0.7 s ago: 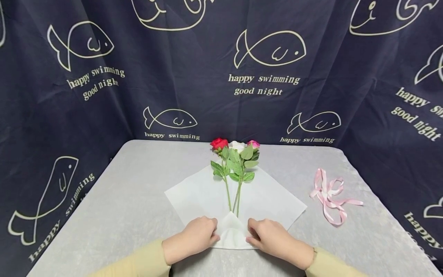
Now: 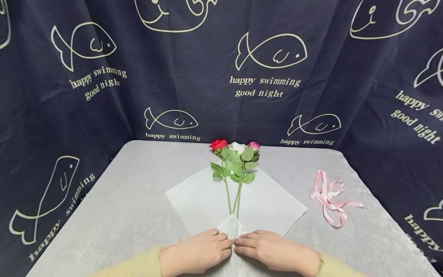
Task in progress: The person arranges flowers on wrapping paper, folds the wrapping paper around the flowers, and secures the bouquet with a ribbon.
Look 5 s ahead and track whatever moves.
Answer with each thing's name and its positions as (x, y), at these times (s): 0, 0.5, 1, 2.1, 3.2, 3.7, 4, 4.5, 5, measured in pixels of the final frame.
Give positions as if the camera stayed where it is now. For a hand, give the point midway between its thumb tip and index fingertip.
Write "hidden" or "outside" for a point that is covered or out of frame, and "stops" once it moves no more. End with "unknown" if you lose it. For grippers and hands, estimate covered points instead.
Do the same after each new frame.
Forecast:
left hand: (229, 256) (229, 257) (217, 258) (205, 247) (212, 246) (219, 242) (211, 243) (223, 247) (221, 248)
right hand: (246, 254) (251, 259) (264, 260) (264, 258) (236, 249) (238, 250) (235, 247) (237, 244) (249, 237)

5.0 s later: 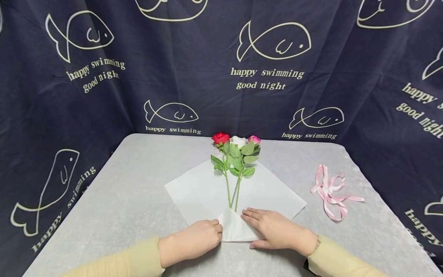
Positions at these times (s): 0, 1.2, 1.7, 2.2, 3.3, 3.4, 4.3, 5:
white wrapping paper sheet: (235, 199) (235, 199) (236, 198) (238, 198) (252, 200) stops
left hand: (221, 242) (221, 247) (228, 244) (225, 246) (234, 250) (235, 251) (225, 240) (225, 223)
right hand: (249, 231) (239, 251) (239, 249) (237, 247) (253, 237) (254, 231) (244, 248) (242, 248)

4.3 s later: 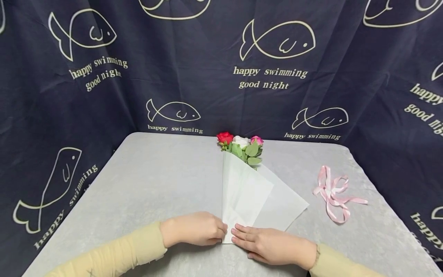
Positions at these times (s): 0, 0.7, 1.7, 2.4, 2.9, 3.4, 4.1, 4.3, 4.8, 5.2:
left hand: (226, 241) (226, 224) (228, 179) (227, 161) (227, 162) (229, 177) (228, 160) (228, 160) (229, 182) (230, 198)

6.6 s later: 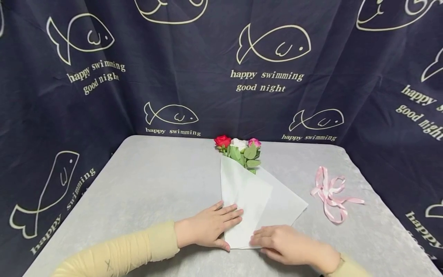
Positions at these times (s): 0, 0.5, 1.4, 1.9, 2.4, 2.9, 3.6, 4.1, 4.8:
white wrapping paper sheet: (253, 205) (252, 204) (252, 203) (246, 199) (238, 199) (234, 200) stops
left hand: (241, 234) (241, 235) (240, 220) (238, 218) (235, 224) (232, 232) (229, 244) (228, 254) (234, 261)
right hand: (261, 247) (299, 194) (301, 183) (279, 167) (260, 163) (251, 164) (244, 167) (245, 169) (237, 175)

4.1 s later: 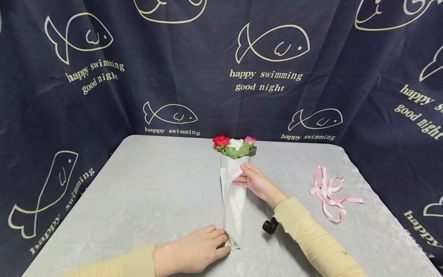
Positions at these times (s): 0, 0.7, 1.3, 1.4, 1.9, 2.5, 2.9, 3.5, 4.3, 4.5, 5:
left hand: (227, 254) (233, 260) (233, 259) (234, 258) (242, 251) (241, 257) (242, 257) (240, 254) (244, 244) stops
right hand: (244, 169) (236, 174) (227, 204) (228, 207) (228, 209) (234, 197) (240, 188) (243, 187) (243, 188) (243, 188) (247, 188)

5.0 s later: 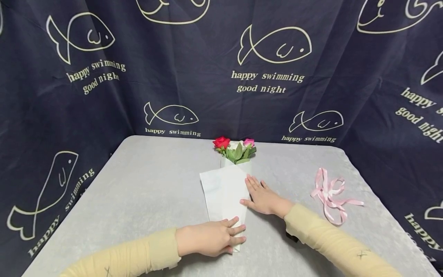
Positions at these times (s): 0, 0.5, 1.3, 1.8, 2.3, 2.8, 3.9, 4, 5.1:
right hand: (248, 190) (253, 174) (254, 172) (253, 178) (252, 188) (249, 199) (247, 215) (247, 215) (251, 202)

